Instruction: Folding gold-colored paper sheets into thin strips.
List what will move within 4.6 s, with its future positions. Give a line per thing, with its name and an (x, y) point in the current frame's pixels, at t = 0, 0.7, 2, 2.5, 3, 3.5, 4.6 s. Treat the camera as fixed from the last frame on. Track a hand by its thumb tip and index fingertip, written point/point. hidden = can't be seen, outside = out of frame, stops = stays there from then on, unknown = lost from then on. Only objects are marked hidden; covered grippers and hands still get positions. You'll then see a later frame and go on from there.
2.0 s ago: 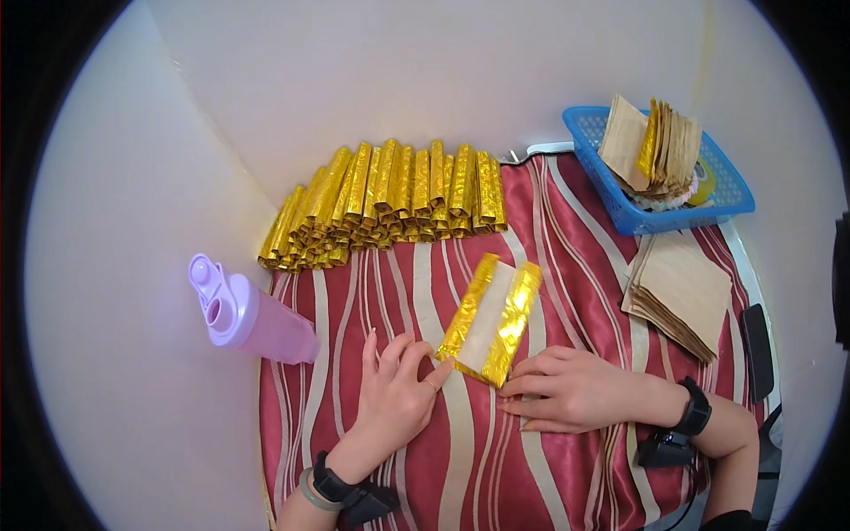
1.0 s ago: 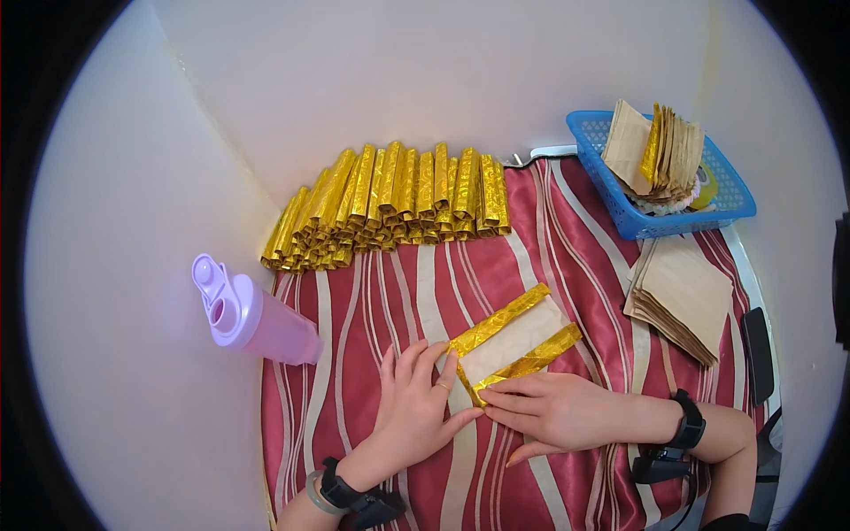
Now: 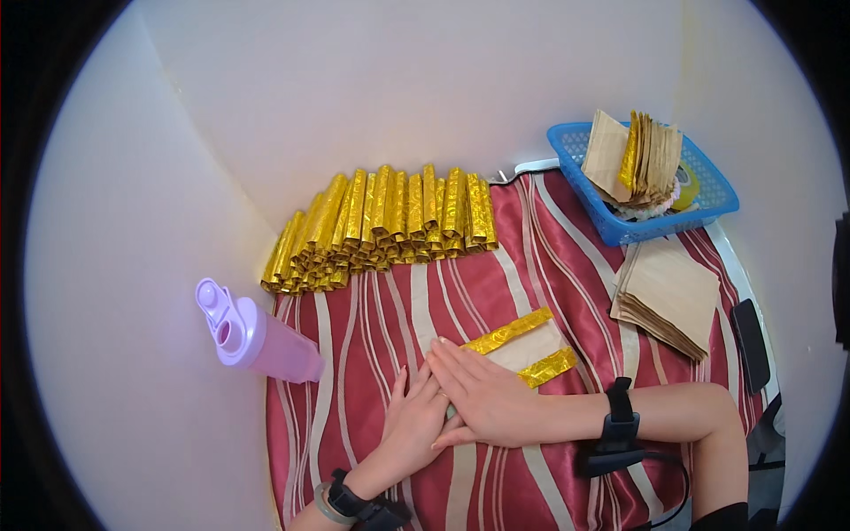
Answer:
gold foil paper sheet: (515, 356) (511, 360) (511, 363) (474, 370) (471, 372) (482, 355) (484, 340)
right hand: (438, 443)/(437, 354) (518, 387)/(518, 318) (535, 379)/(530, 313) (538, 391)/(526, 370) (536, 396)/(530, 380) (548, 398)/(538, 390) (548, 393)/(530, 385)

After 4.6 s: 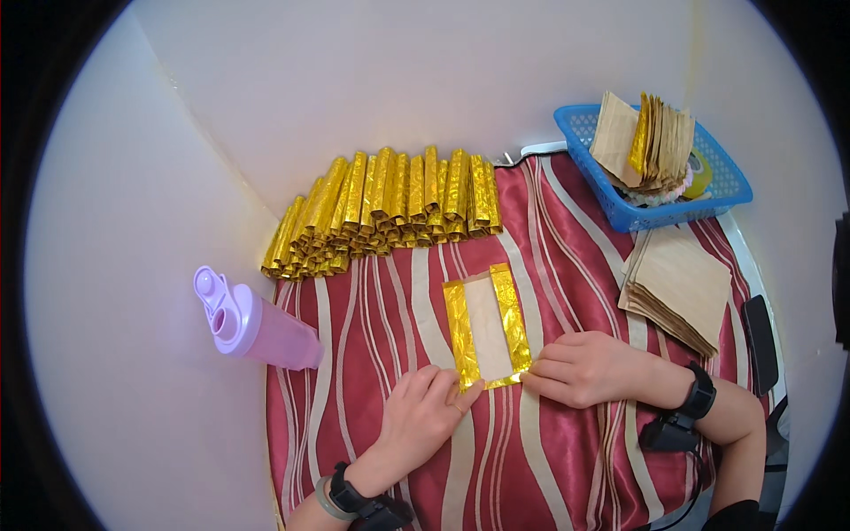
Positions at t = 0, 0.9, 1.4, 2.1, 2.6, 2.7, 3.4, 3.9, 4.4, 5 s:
gold foil paper sheet: (486, 328) (486, 346) stops
left hand: (459, 404)/(480, 387) (446, 389)/(437, 356) (454, 394)/(438, 354) (452, 396)/(434, 357) (453, 398)/(437, 357) (452, 398)/(438, 357) (456, 406)/(441, 395) (459, 409)/(443, 401) (454, 402)/(443, 397) (459, 408)/(445, 402)
right hand: (551, 385)/(532, 376) (508, 373)/(520, 308) (494, 396)/(507, 312) (540, 340)/(520, 300) (540, 355)/(532, 314) (542, 355)/(536, 314) (543, 371)/(544, 328) (541, 363)/(523, 314) (541, 348)/(525, 317) (539, 361)/(531, 330)

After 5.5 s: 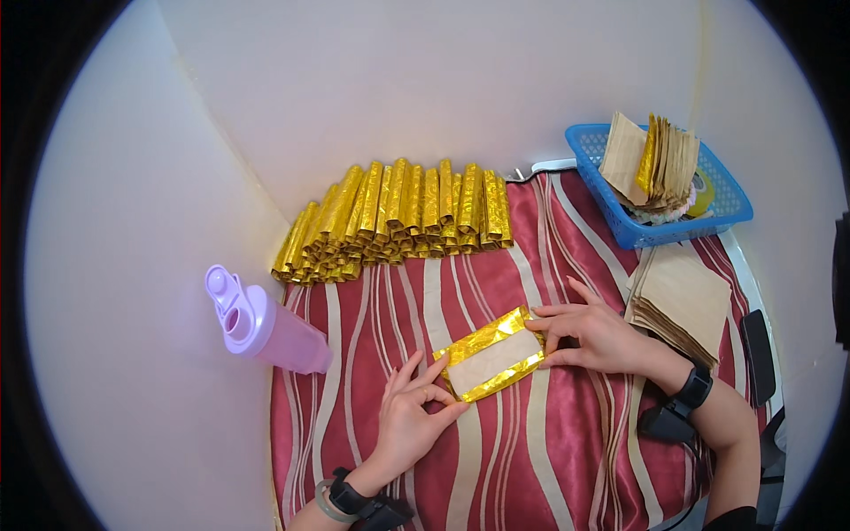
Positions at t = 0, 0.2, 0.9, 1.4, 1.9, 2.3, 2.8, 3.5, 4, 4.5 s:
left hand: (467, 409)/(452, 410) (470, 412)/(453, 410) (467, 412)/(459, 403) (462, 413)/(456, 404) (464, 409)/(458, 402) (462, 405)/(454, 400) (459, 402)/(453, 393) (458, 404)/(469, 390) (455, 411)/(505, 386) (460, 413)/(508, 381)
right hand: (546, 372)/(554, 356) (545, 375)/(554, 356) (543, 370)/(555, 354) (544, 371)/(553, 355) (545, 368)/(546, 358) (542, 365)/(547, 353) (538, 364)/(545, 348) (545, 360)/(548, 345) (557, 371)/(557, 362) (559, 386)/(526, 359)

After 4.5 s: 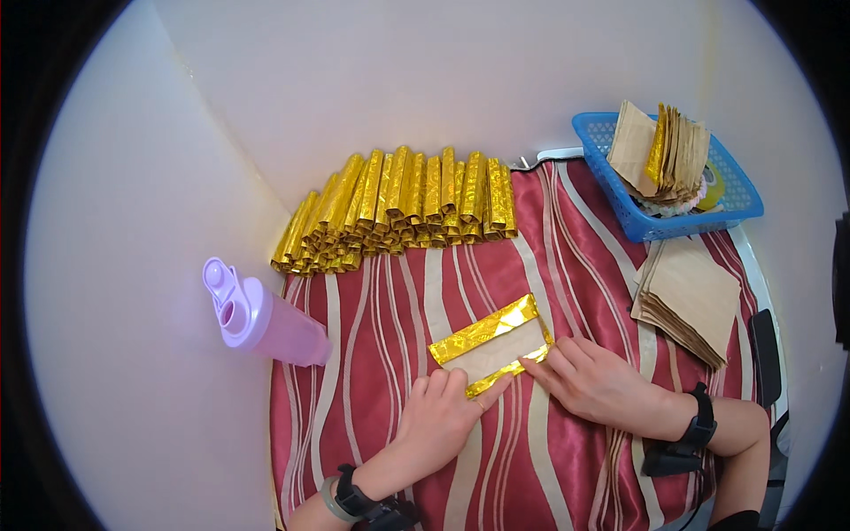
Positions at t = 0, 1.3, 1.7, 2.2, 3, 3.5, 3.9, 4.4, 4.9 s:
left hand: (461, 408)/(511, 377) (446, 422)/(463, 404) (454, 409)/(459, 398) (452, 405)/(449, 401) (450, 403)/(445, 392) (442, 355)/(436, 350) (436, 356)/(431, 350) (438, 359)/(431, 350) (432, 356)/(434, 344)
right hand: (563, 383)/(529, 354) (578, 378)/(571, 364) (570, 368)/(569, 357) (558, 366)/(552, 353) (550, 362)/(550, 348) (536, 321)/(535, 314) stops

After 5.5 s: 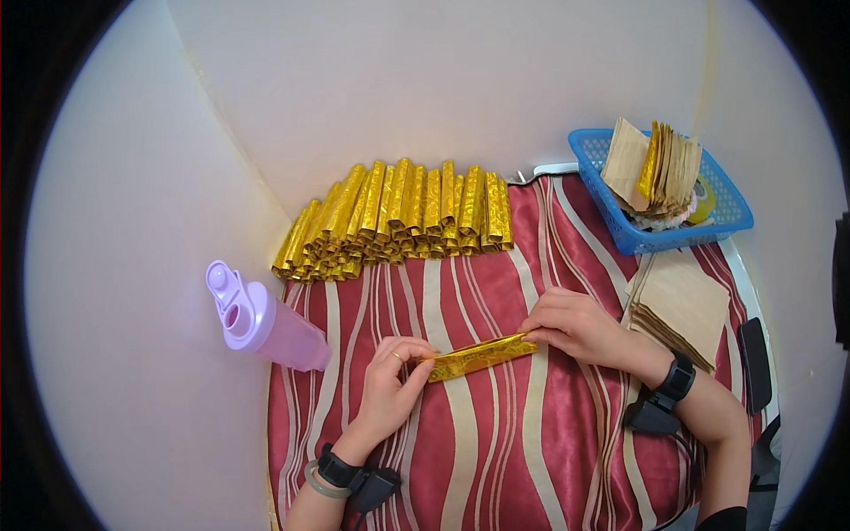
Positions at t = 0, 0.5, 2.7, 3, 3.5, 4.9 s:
left hand: (427, 364)/(430, 359) (430, 378)/(438, 374) (441, 397)/(483, 384) (457, 400)/(489, 381) (501, 434)/(513, 373) (508, 435)/(519, 374)
right hand: (533, 341)/(526, 328) (548, 343)/(535, 332) (529, 395)/(505, 366) (524, 400)/(497, 366) (540, 333)/(522, 322) (534, 398)/(514, 341)

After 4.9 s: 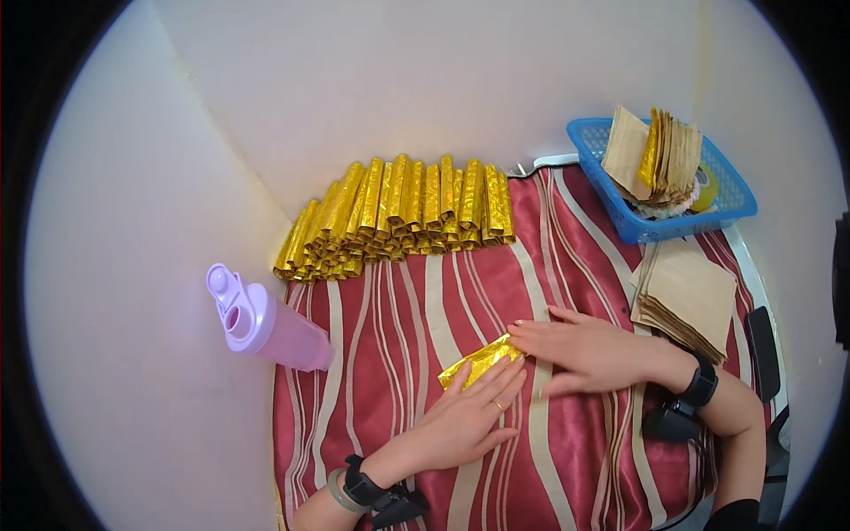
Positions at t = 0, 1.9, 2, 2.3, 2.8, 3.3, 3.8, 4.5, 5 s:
left hand: (514, 431)/(523, 369) (505, 426)/(520, 378) (498, 423)/(516, 383) (433, 378)/(433, 355) (441, 375)/(435, 348) (447, 365)/(434, 350) (457, 365)/(433, 343) (458, 396)/(472, 375) (457, 399)/(483, 379)
right hand: (539, 393)/(518, 335) (517, 415)/(491, 340) (516, 416)/(490, 341) (513, 419)/(479, 357) (518, 420)/(478, 363) (517, 421)/(479, 363) (516, 422)/(478, 360) (515, 421)/(490, 339) unknown

